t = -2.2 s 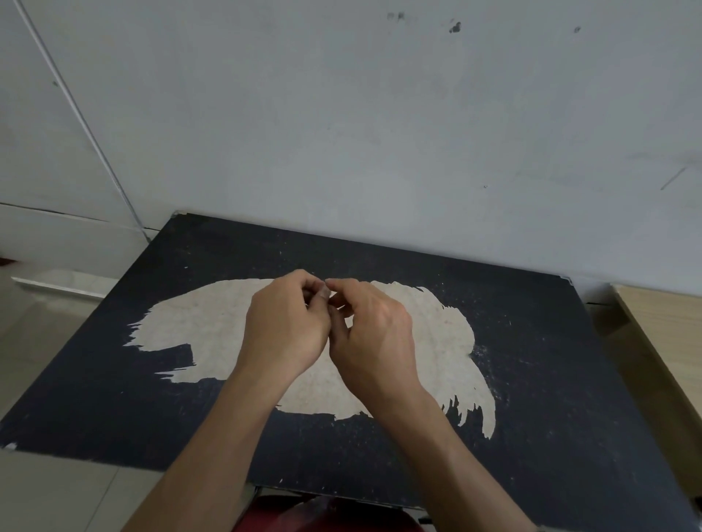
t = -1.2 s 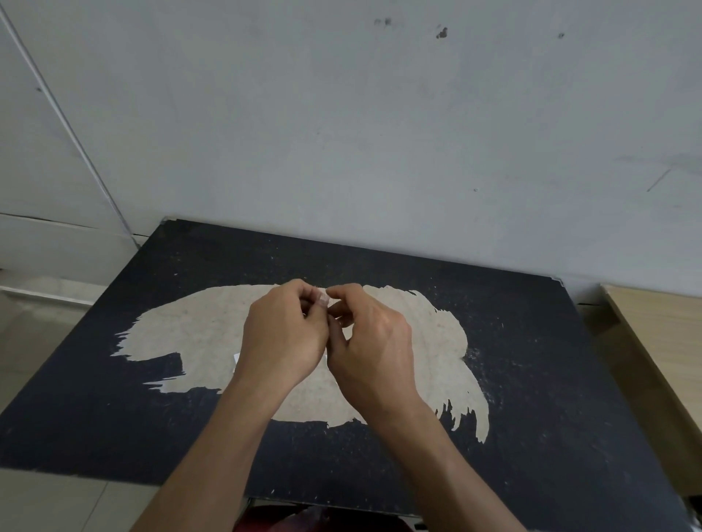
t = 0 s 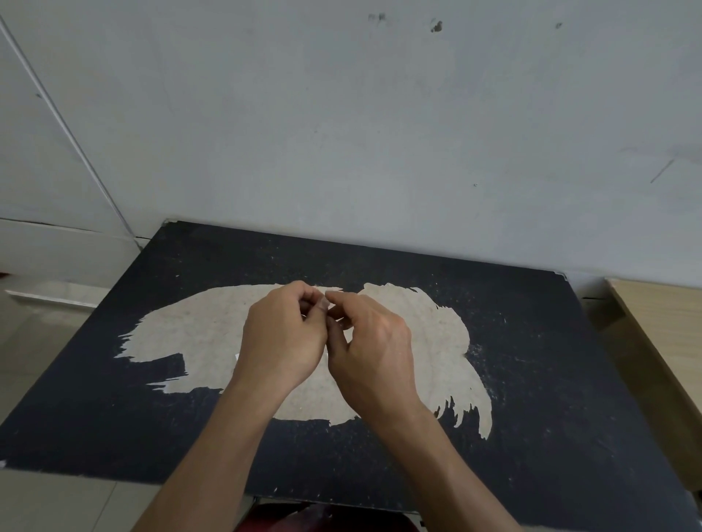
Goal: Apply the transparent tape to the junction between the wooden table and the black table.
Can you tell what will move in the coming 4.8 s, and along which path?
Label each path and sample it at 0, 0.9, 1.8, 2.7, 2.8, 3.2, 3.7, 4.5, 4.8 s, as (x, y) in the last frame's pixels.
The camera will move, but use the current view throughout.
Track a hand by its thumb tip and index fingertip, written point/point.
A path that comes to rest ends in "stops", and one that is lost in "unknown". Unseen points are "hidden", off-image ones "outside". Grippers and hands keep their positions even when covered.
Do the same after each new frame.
clear plastic corner guard: (326, 303) (320, 301) (319, 302) (314, 306) (313, 307) (312, 305) (311, 304) (306, 303) (307, 298)
left hand: (320, 296)/(325, 298) (314, 287)/(318, 291) (313, 291)/(316, 286) (309, 294)/(312, 288) (306, 294)/(308, 287) (307, 293)/(309, 285) (304, 294)/(304, 289) (296, 286)/(298, 283) (300, 284)/(301, 281)
right hand: (330, 313)/(320, 298) (326, 306)/(326, 309) (330, 293)/(327, 298) (322, 298)/(322, 302) (319, 300)/(319, 302) (315, 296)/(319, 295) (317, 299)/(314, 289) (315, 296)/(309, 298) (311, 292)/(310, 296)

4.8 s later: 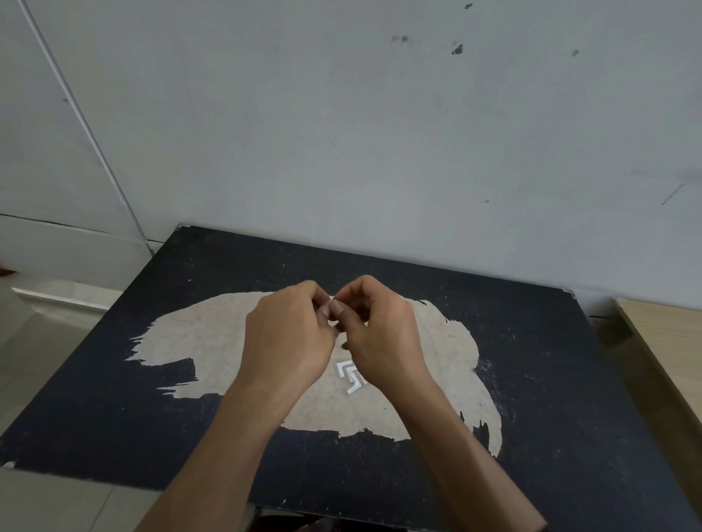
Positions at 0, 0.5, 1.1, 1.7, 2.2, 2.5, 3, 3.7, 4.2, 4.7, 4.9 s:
clear plastic corner guard: (331, 309) (333, 316) (335, 316) (323, 328) (263, 361) (251, 380) (245, 405) (476, 395) outside outside outside
white adhesive backing strip: hidden hidden hidden (331, 320) (304, 365) (295, 377) (284, 380) (284, 380) hidden hidden hidden
left hand: (325, 295)/(325, 292) (327, 299)/(325, 299) (327, 303)/(334, 299) (310, 316)/(315, 308) (259, 359)/(263, 353) (246, 383)/(249, 379) (239, 408)/(241, 402) (473, 386)/(482, 372) outside outside outside
right hand: (335, 303)/(335, 307) (340, 305)/(339, 312) (339, 305)/(335, 309) (336, 314)/(334, 318) (308, 354)/(305, 354) (295, 366)/(293, 363) (303, 383)/(308, 370) (483, 403)/(484, 396) outside outside outside

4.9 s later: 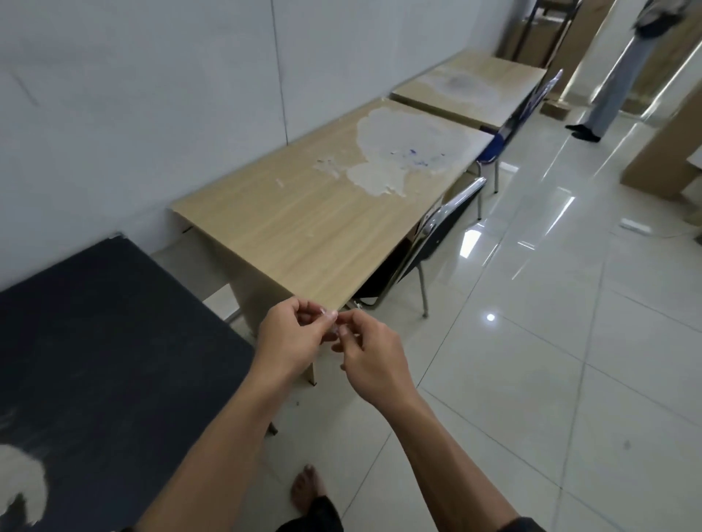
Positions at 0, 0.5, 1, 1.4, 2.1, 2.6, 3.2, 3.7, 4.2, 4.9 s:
clear plastic corner guard: (331, 317) (338, 251) (329, 244) (323, 257) (334, 265) (332, 265) (324, 311) stops
left hand: (334, 312)/(327, 315) (332, 243)/(333, 255) (320, 249)/(318, 248) (314, 257)/(314, 257) (331, 270)/(326, 271) (330, 269)/(329, 268) (322, 317)/(320, 317) (327, 318)/(325, 319) stops
right hand: (341, 324)/(329, 324) (344, 256)/(340, 258) (329, 250)/(330, 252) (326, 262)/(329, 264) (338, 266)/(339, 268) (336, 268)/(336, 270) (331, 315)/(334, 312) (336, 313)/(338, 311) stops

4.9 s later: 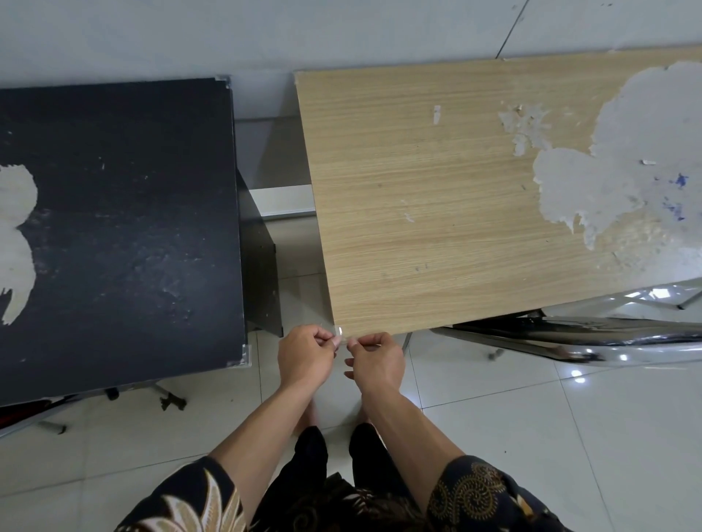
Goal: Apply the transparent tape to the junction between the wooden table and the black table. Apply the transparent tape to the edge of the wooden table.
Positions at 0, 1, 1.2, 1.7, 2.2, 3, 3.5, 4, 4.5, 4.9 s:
left hand: (340, 336)/(338, 342) (340, 328)/(333, 341) (341, 326)/(332, 336) (341, 325)/(330, 335) (349, 338)/(333, 350) (350, 338)/(336, 344) (336, 334)/(335, 350) (285, 352)/(272, 340) (55, 434)/(17, 412) outside
right hand: (352, 339)/(358, 344) (352, 337)/(360, 345) (352, 337)/(360, 344) (349, 336)/(361, 344) (353, 338)/(362, 343) (355, 338)/(362, 342) (364, 344)/(369, 345) (332, 337)/(340, 319) (109, 403)/(135, 338) outside

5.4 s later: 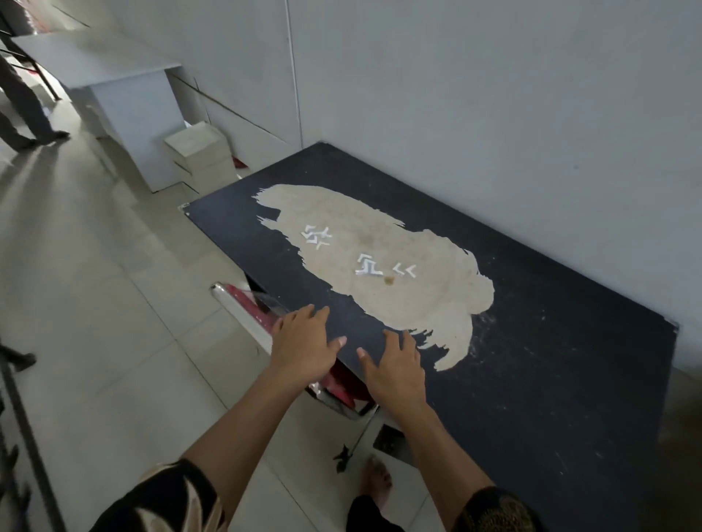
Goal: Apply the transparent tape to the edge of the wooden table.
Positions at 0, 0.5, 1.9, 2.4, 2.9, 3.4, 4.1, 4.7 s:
clear plastic corner guard: hidden hidden (359, 215) (418, 183) (423, 166) (385, 110) (292, 110) (303, 103)
left hand: (345, 334)/(325, 302) (341, 273)/(326, 260) (342, 209)/(345, 200) (419, 187)/(422, 177) (422, 162)/(432, 148) (377, 117)/(386, 110) (295, 106)/(300, 110) (307, 94)/(314, 99)
right hand: (360, 347)/(388, 328) (354, 281)/(371, 271) (365, 215)/(368, 212) (420, 192)/(419, 181) (426, 166)/(428, 173) (388, 111)/(389, 124) (288, 111)/(290, 116) (305, 104)/(305, 96)

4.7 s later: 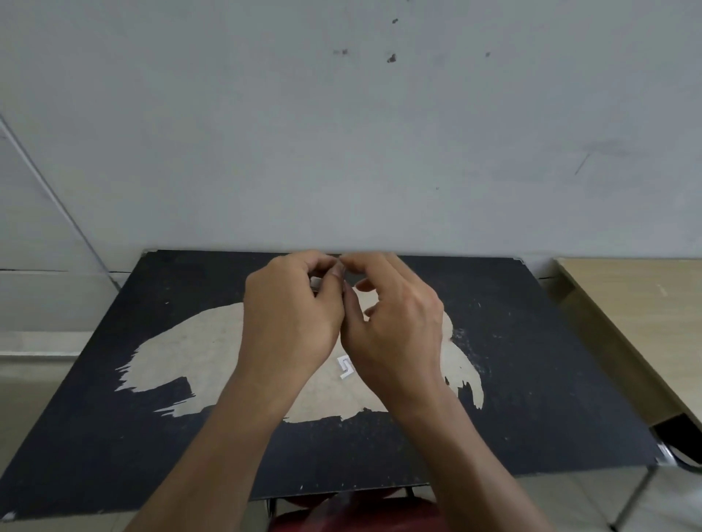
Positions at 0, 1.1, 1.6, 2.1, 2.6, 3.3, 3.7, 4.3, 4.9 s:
clear plastic corner guard: (340, 275) (329, 279) (297, 276) (304, 281) (315, 287) (319, 284) stops
left hand: (337, 261)/(351, 264) (327, 264)/(340, 272) (293, 262)/(305, 269) (297, 266)/(311, 273) (310, 263)/(316, 271) (320, 266)/(321, 275) stops
right hand: (348, 277)/(341, 267) (338, 278)/(330, 277) (308, 280)/(295, 276) (311, 272)/(302, 274) (325, 283)/(317, 282) (322, 270)/(322, 275) (325, 269)/(323, 273) (330, 278)/(325, 281) (328, 276)/(323, 282)

